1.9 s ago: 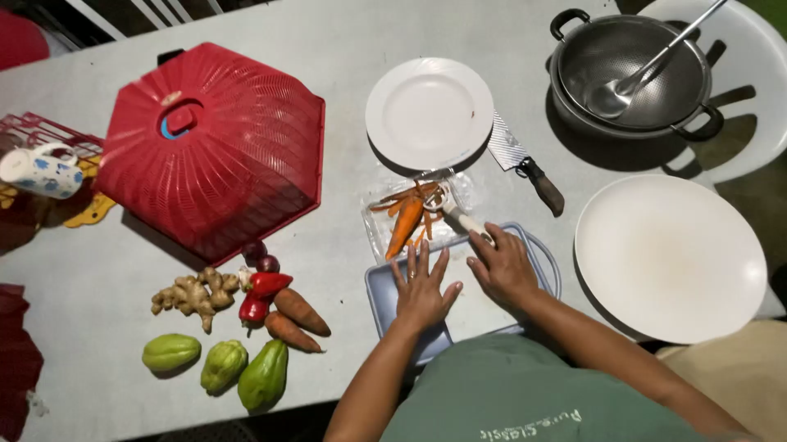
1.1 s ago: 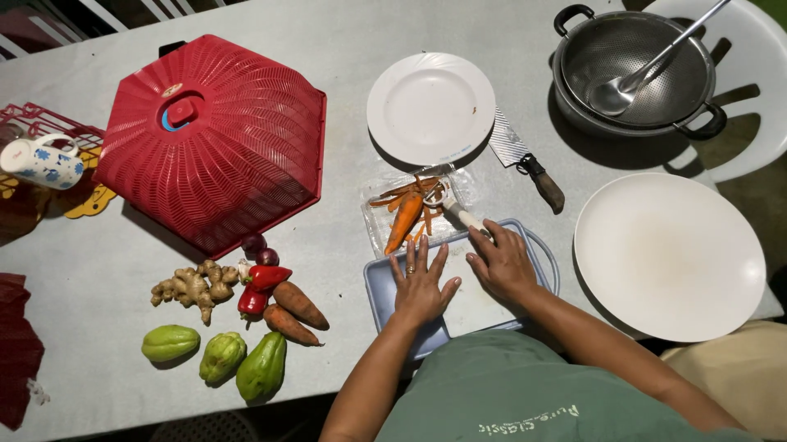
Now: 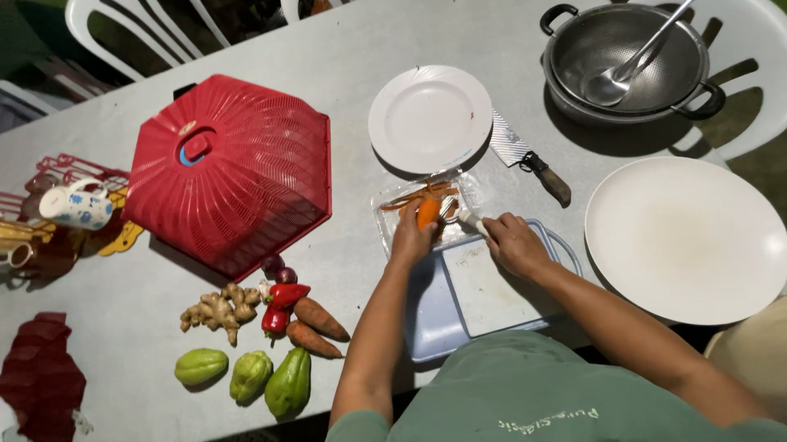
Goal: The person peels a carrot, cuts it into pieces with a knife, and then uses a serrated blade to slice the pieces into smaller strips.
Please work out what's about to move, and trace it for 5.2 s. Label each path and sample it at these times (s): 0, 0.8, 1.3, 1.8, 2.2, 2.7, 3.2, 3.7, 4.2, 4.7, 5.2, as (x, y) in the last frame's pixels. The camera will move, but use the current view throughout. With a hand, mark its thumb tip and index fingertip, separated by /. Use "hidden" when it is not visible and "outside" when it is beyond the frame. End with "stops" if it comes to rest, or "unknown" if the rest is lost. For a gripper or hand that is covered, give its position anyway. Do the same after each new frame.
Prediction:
peeled orange carrot: (425, 216) (428, 222) (434, 214) (395, 209) (422, 230) (393, 206) (400, 224) (419, 220) (378, 213) (409, 227) (383, 205)
white vegetable peeler: (469, 217) (461, 205) (455, 206) (461, 233) (437, 210) (452, 246) (448, 210) (437, 210) (464, 235) (423, 212) (451, 243)
left hand: (433, 225)/(417, 200) (403, 210)/(432, 198) (415, 196)/(427, 179) (367, 198)/(392, 189) (405, 213)/(409, 198) (363, 198)/(386, 184) (372, 207)/(396, 194) (398, 200)/(407, 183) (345, 201)/(373, 187) (382, 205)/(395, 191) (348, 193)/(369, 179)
right hand: (488, 240)/(485, 222) (484, 235)/(479, 207) (471, 240)/(470, 211) (481, 252)/(474, 232) (455, 235)/(451, 206) (472, 269)/(465, 243) (467, 231)/(460, 210) (455, 242)/(451, 212) (482, 256)/(478, 235) (443, 241)/(438, 212) (473, 264)/(466, 242)

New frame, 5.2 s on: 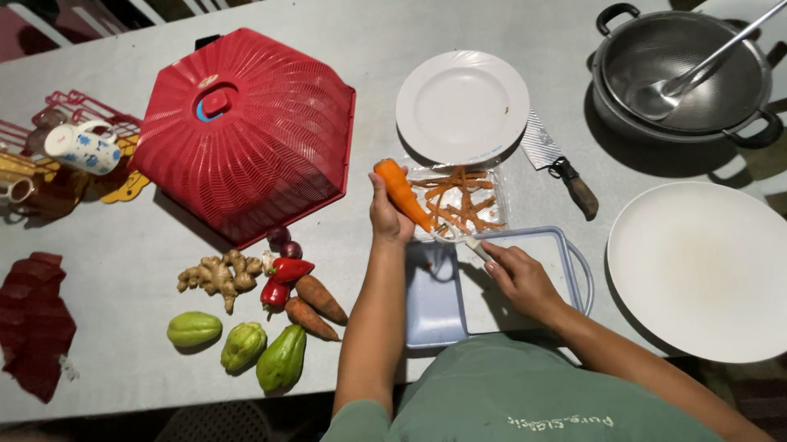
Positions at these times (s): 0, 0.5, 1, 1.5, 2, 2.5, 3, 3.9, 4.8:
peeled orange carrot: (403, 194) (434, 215) (422, 211) (411, 215) (426, 229) (425, 232) (423, 230) (423, 241) (421, 245)
white vegetable peeler: (470, 243) (467, 201) (482, 220) (475, 251) (468, 229) (491, 221) (488, 225) (481, 227) (495, 218)
left hand: (369, 177)/(392, 164) (406, 185)/(436, 175) (392, 183)/(422, 175) (376, 192)/(409, 185) (439, 249)/(429, 214) (440, 238)/(430, 212) (435, 232)/(439, 221) (437, 236)/(444, 233) (421, 232)/(439, 228)
right hand: (490, 268)/(485, 244) (486, 232)/(482, 203) (493, 241)/(492, 215) (497, 271)/(488, 249) (493, 254)/(486, 224) (509, 238)/(504, 217) (511, 244)/(502, 223) (505, 239)/(494, 219) (516, 227)/(506, 209)

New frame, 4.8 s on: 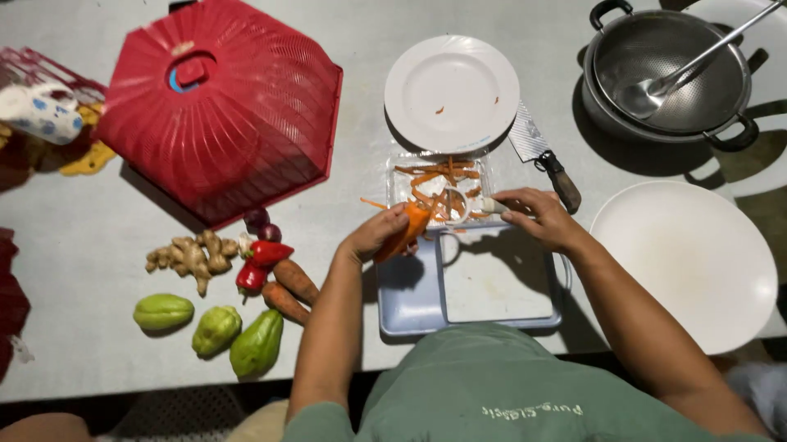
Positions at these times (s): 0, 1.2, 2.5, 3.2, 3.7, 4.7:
peeled orange carrot: (405, 230) (412, 216) (424, 212) (429, 216) (431, 212) (458, 222)
kitchen knife with patterned blade and wooden handle: (544, 157) (544, 157) (544, 157) (537, 156) (562, 187) (479, 245)
left hand: (406, 216)/(424, 212) (399, 184)/(427, 205) (437, 224)/(434, 202) (442, 229)/(437, 204) (445, 224)/(437, 196) (464, 236)/(467, 217)
right hand: (502, 215)/(493, 197) (501, 225)/(494, 203) (504, 217)/(502, 206) (537, 175)/(549, 159) (565, 198)/(559, 206) (482, 265)/(480, 217)

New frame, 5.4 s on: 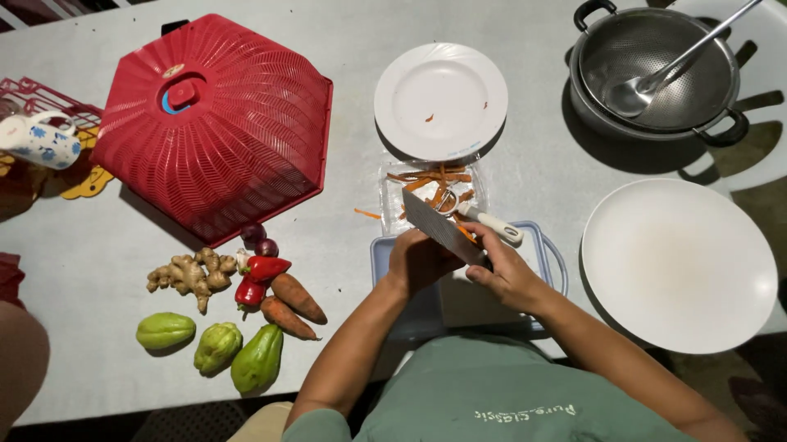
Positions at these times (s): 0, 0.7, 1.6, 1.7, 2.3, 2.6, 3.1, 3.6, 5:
peeled orange carrot: (457, 233) (447, 243) (439, 250) (435, 244) (436, 242) (438, 246) (425, 228) (433, 230) (438, 222)
kitchen knife with patterned blade and wooden handle: (467, 248) (463, 268) (473, 232) (484, 234) (450, 273) (449, 273) (448, 246) (456, 261) (432, 221)
left hand: (467, 257)/(466, 238) (450, 263)/(454, 238) (453, 271)/(448, 241) (451, 264)/(440, 231) (450, 251)/(431, 228) (448, 251)/(435, 232) (445, 241)/(445, 223) (428, 241)/(427, 212) (420, 236)/(419, 243)
right hand: (469, 272)/(464, 227) (475, 295)/(459, 233) (485, 232)/(464, 219) (474, 227)/(474, 194) (452, 294)/(448, 225) (453, 293)/(446, 235) (449, 264)/(453, 219) (463, 283)/(456, 210) (428, 227)/(441, 215)

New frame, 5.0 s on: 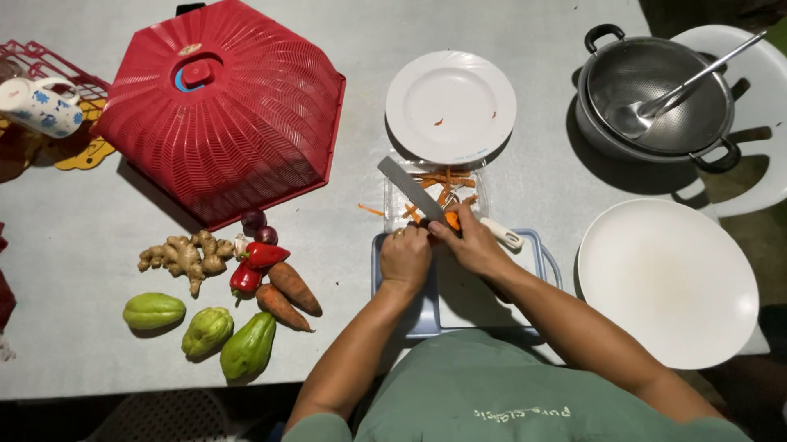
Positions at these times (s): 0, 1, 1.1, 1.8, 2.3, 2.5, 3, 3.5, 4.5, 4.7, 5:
peeled orange carrot: (443, 221) (418, 232) (414, 231) (422, 228) (432, 225) (439, 229) (427, 236) (418, 240) (406, 240) stops
kitchen knife with patterned blade and wooden handle: (440, 217) (478, 238) (463, 216) (445, 258) (445, 250) (441, 242) (453, 215) (458, 210) (483, 253) (493, 258) (491, 259)
left hand: (423, 234)/(422, 241) (435, 243)/(408, 227) (433, 240)/(406, 224) (425, 240)/(425, 224) (443, 262)/(449, 244) (448, 260)/(446, 241) (436, 253)/(426, 226) (429, 250)/(418, 212) (393, 220)/(407, 205) stops
right hand: (434, 225)/(447, 215) (457, 228)/(449, 211) (460, 231)/(452, 214) (437, 278)/(438, 218) (434, 267)/(448, 222) (433, 254)/(450, 224) (468, 212)/(446, 220) (459, 207)/(454, 222) (481, 266)/(472, 242) (482, 275)/(475, 244) (475, 279)/(471, 243)

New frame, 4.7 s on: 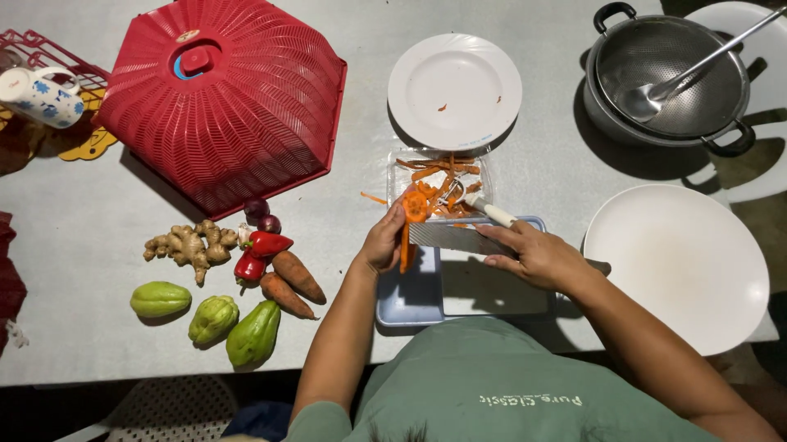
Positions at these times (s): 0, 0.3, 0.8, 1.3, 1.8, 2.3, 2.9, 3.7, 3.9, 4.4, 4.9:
peeled orange carrot: (411, 222) (408, 222) (409, 210) (408, 208) (413, 220) (418, 214) (421, 231) (417, 230) (420, 223) (433, 241) (417, 223)
kitchen knife with patterned blade and wooden handle: (498, 246) (495, 246) (480, 247) (468, 250) (491, 246) (510, 246) (481, 249) (515, 259) (520, 256) (487, 231) (505, 254)
left hand: (399, 206)/(413, 188) (395, 203)/(412, 186) (395, 207)/(398, 185) (407, 217)/(399, 202) (396, 203)/(411, 190) (406, 211)/(417, 198) (398, 210)/(409, 195) (405, 210)/(427, 204) (408, 211)/(426, 199) (412, 208)/(441, 215) (398, 199)/(429, 197)
right hand: (486, 263)/(479, 231) (479, 266)/(475, 230) (469, 262)/(474, 226) (464, 257)/(458, 240) (490, 258)/(487, 235) (493, 258)/(491, 235) (468, 259)/(478, 228) (498, 269)/(493, 243) (498, 265)/(500, 236) (477, 248)/(491, 218) (500, 266)/(492, 237)

